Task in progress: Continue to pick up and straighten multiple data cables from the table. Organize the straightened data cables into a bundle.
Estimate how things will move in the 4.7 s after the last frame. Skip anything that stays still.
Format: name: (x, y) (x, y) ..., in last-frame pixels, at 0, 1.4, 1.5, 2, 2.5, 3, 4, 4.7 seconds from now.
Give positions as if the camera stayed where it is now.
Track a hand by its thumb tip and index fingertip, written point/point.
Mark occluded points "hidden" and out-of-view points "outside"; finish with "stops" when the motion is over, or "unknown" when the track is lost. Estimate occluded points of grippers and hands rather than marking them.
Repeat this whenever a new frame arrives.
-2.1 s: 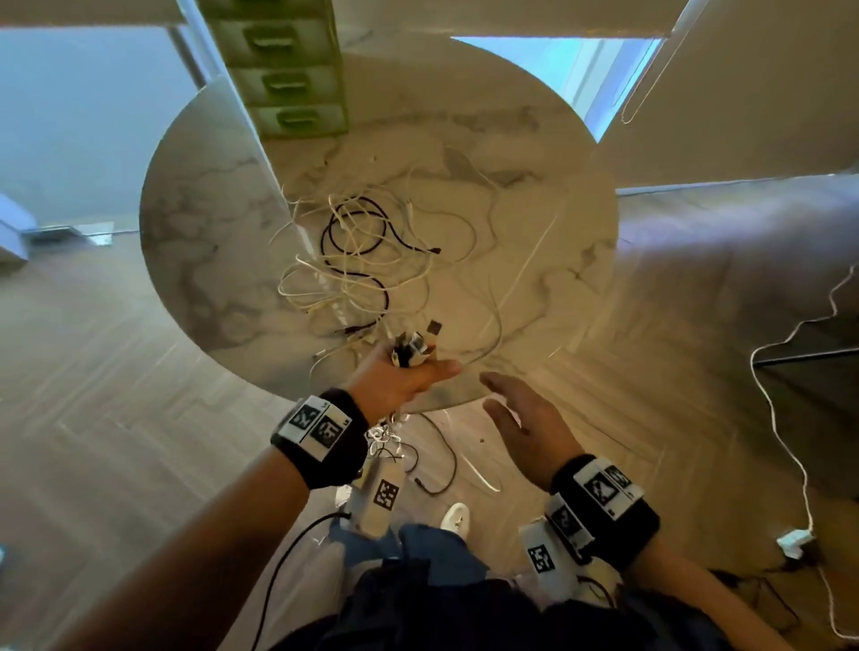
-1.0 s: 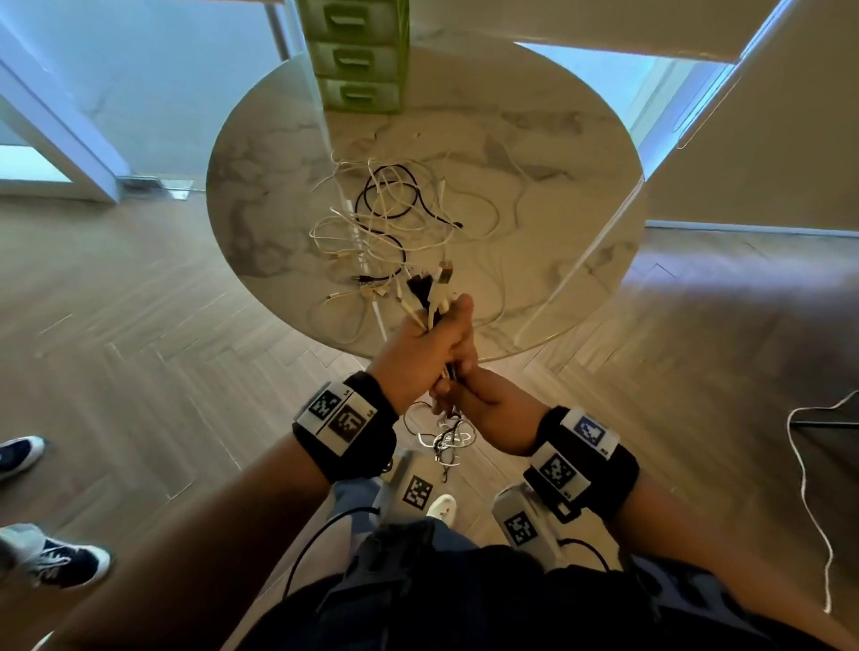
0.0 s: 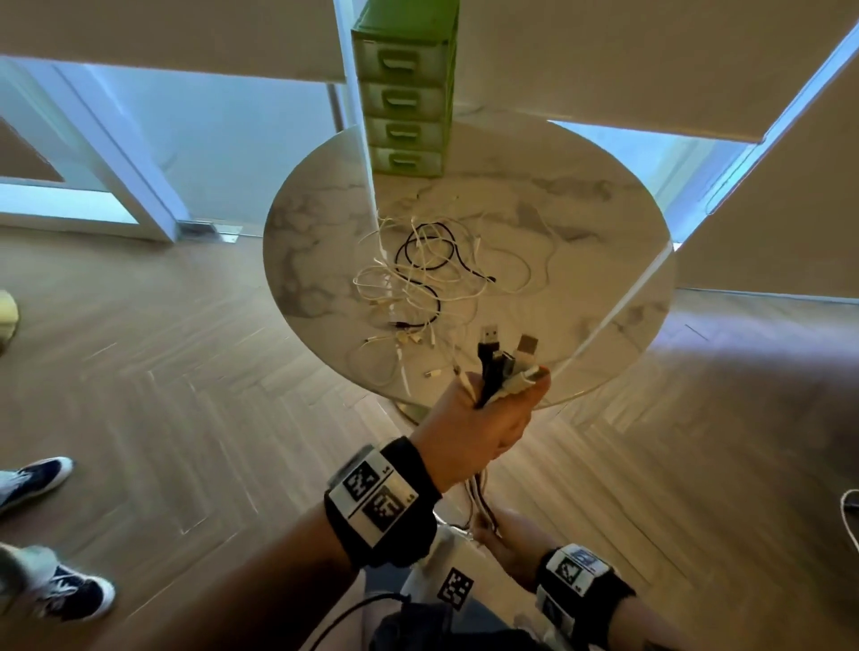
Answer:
bundle of black and white data cables: (491, 396) (340, 294) (354, 278) (397, 252) (353, 262) (356, 275) (399, 290) (409, 311)
black data cable: (427, 264) (419, 244) (420, 241) (442, 237) (428, 234) (438, 267) (450, 314) (444, 356)
left hand: (539, 383)/(515, 414) (365, 284)/(364, 299) (387, 276)/(385, 278) (420, 254)/(423, 255) (384, 251)/(356, 268) (386, 267)/(359, 289) (425, 277)/(433, 283) (437, 314)/(441, 320)
right hand: (475, 528)/(474, 531) (417, 274)/(410, 270) (436, 244)/(430, 234) (440, 256)/(437, 249) (417, 273)/(437, 268) (395, 291)/(413, 316) (434, 301)/(421, 290) (440, 280)/(429, 301)

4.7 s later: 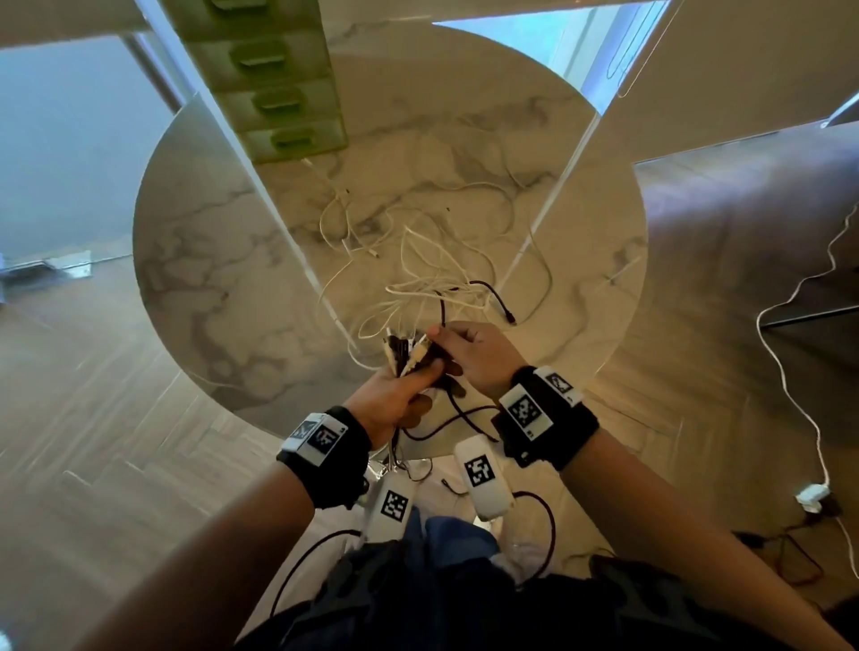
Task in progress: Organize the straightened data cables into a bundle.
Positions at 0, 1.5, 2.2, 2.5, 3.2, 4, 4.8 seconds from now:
bundle of black and white data cables: (404, 373) (416, 343) (416, 338) (438, 380) (469, 406) (473, 431) (531, 419)
black data cable: (454, 396) (463, 417) (569, 366) (505, 435) hidden hidden hidden
left hand: (438, 362)/(448, 372) (444, 319)/(468, 322) (440, 319)/(441, 341) (472, 376)/(457, 391) (503, 436)/(505, 427) (572, 432)/(577, 490) (611, 442)/(614, 426)
right hand: (430, 325)/(426, 355) (459, 378)/(454, 371) (510, 508)/(494, 502) (509, 419)/(501, 408) (455, 416)/(440, 365) (529, 513)/(529, 523) (545, 477)/(544, 486)

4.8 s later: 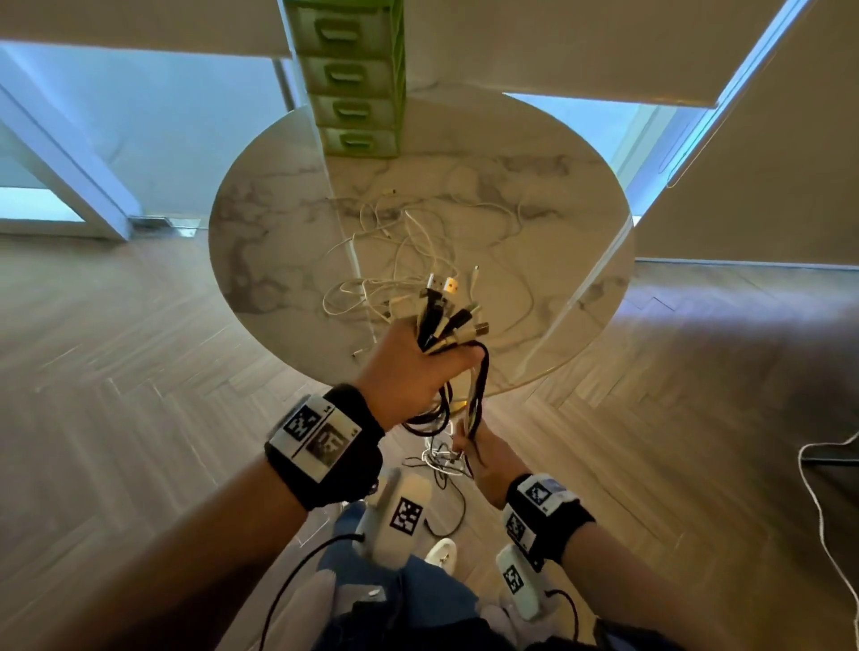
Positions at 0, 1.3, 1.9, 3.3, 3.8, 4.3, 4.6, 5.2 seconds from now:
bundle of black and white data cables: (440, 352) (404, 392) (391, 391) (333, 309) (365, 316) (377, 332) (348, 362) (358, 358)
white data cable: hidden hidden (390, 290) (420, 307) (441, 364) (417, 328) (406, 378) (409, 341)
left hand: (475, 350)/(481, 340) (428, 410)/(433, 403) (397, 404)/(393, 414) (370, 302)/(351, 316) (406, 307)/(389, 330) (425, 342)/(415, 336) (388, 346)/(376, 370) (389, 335)/(402, 358)
right hand: (456, 435)/(452, 443) (387, 387)/(388, 361) (371, 394)/(374, 363) (460, 334)/(474, 330) (486, 368)/(482, 370) (407, 372)/(398, 364) (407, 384)/(398, 386) (423, 363)/(412, 352)

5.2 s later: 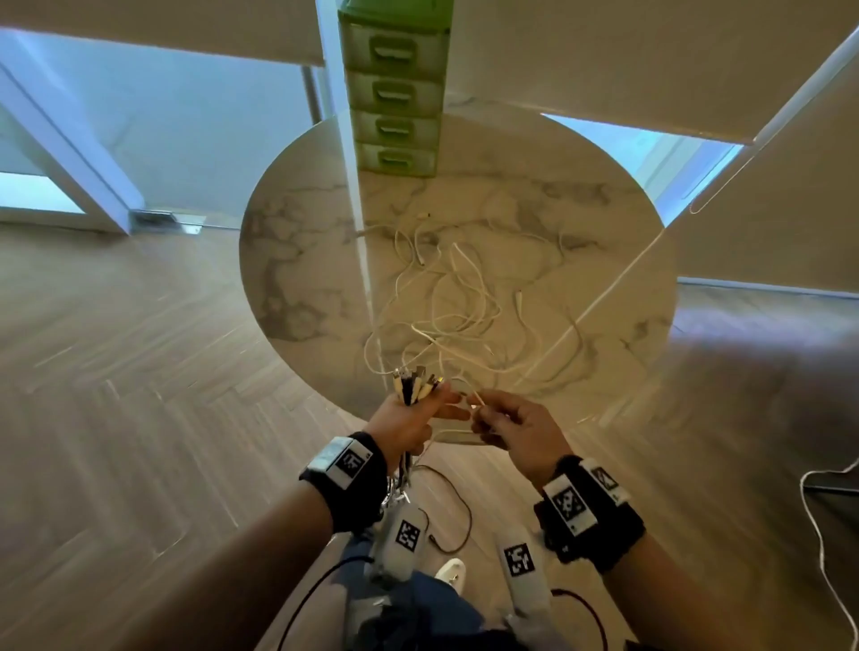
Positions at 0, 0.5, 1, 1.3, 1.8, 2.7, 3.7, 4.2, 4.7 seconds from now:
bundle of black and white data cables: (411, 403) (417, 359) (421, 377) (409, 354) (432, 381) (422, 330) (396, 406) (390, 389) (446, 408)
white data cable: (463, 385) (455, 403) (455, 394) (473, 430) (479, 408) (478, 470) hidden hidden hidden
left hand: (446, 381)/(455, 403) (449, 339)/(456, 343) (457, 366)/(461, 365) (439, 347)/(444, 342) (462, 366)/(467, 363) (454, 312)/(460, 321) (437, 402)/(410, 411) (430, 384)/(406, 396) (470, 425)/(480, 405)
right hand: (481, 411)/(467, 397) (500, 477)/(474, 461) (469, 418)/(456, 406) (503, 533)/(489, 531) (490, 423)/(475, 410) (494, 491)/(476, 488) (455, 414)/(449, 407) (459, 323)/(455, 327) (432, 386)/(419, 356)

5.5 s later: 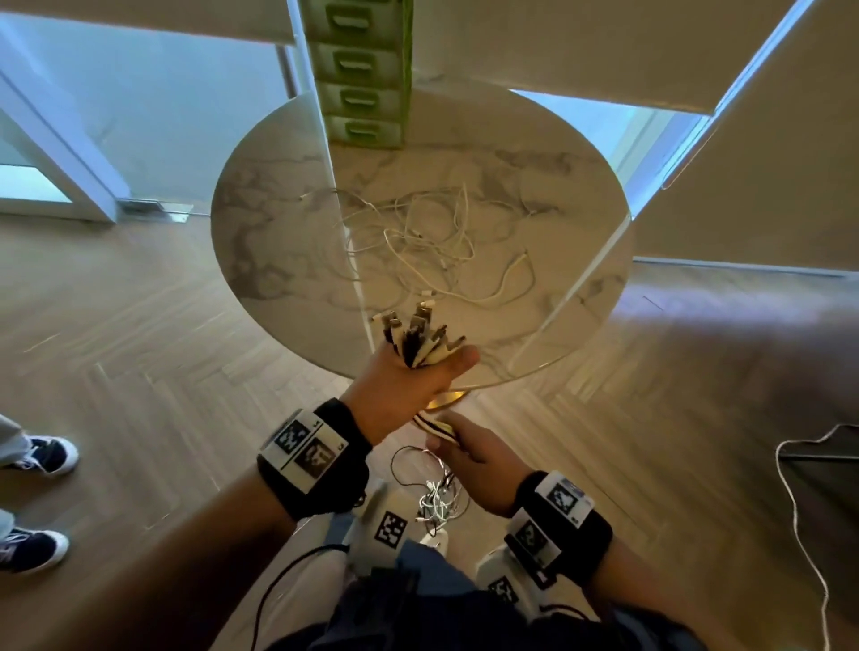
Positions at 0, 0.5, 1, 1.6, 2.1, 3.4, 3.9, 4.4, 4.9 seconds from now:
bundle of black and white data cables: (417, 362) (415, 363) (396, 361) (348, 327) (334, 296) (349, 298) (368, 312) (390, 320) (386, 276)
white data cable: (429, 282) (429, 282) (429, 282) (428, 284) (408, 280) (394, 329) (409, 318) (430, 307) (420, 342)
left hand: (481, 351)/(443, 371) (481, 328)/(435, 365) (452, 337)/(408, 359) (392, 328)/(367, 347) (373, 296)/(354, 305) (377, 275)/(393, 295) (404, 308)/(411, 307) (419, 308)/(423, 320) (412, 263)/(423, 261)
right hand: (425, 434)/(418, 429) (430, 493)/(434, 491) (394, 457)/(393, 464) (493, 281)/(508, 282) (478, 269)/(474, 260) (416, 355)/(391, 348) (441, 322)/(423, 322) (429, 310)/(425, 314) (422, 400)/(415, 405)

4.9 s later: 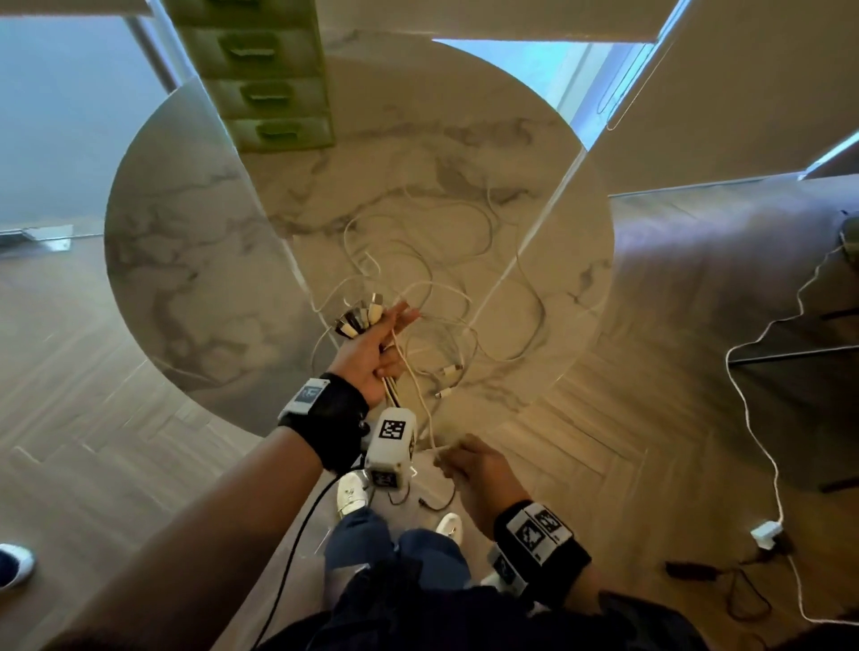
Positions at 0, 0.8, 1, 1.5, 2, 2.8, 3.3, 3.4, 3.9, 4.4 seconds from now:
bundle of black and white data cables: (368, 336) (360, 348) (358, 341) (381, 369) (365, 409) (364, 432) (343, 481) (366, 472) (283, 541) (278, 570)
white data cable: (419, 392) (410, 394) (413, 412) (433, 396) (454, 481) outside outside outside outside outside
left hand: (394, 312)/(407, 309) (391, 327)/(401, 325) (382, 317)/(393, 315) (413, 355)/(422, 353) (406, 392)/(400, 407) (413, 409)/(409, 416) (366, 429)/(389, 434) (386, 423)/(411, 429) (317, 488)/(326, 520) (322, 521)/(315, 547)
right hand: (441, 466)/(433, 469) (420, 430)/(413, 432) (445, 492)/(441, 501) (409, 383)/(409, 372) (446, 400)/(437, 399) (411, 416)/(402, 450) (476, 435)/(470, 448) (446, 457)/(435, 465) (564, 397)/(542, 389) (517, 483)/(505, 484)

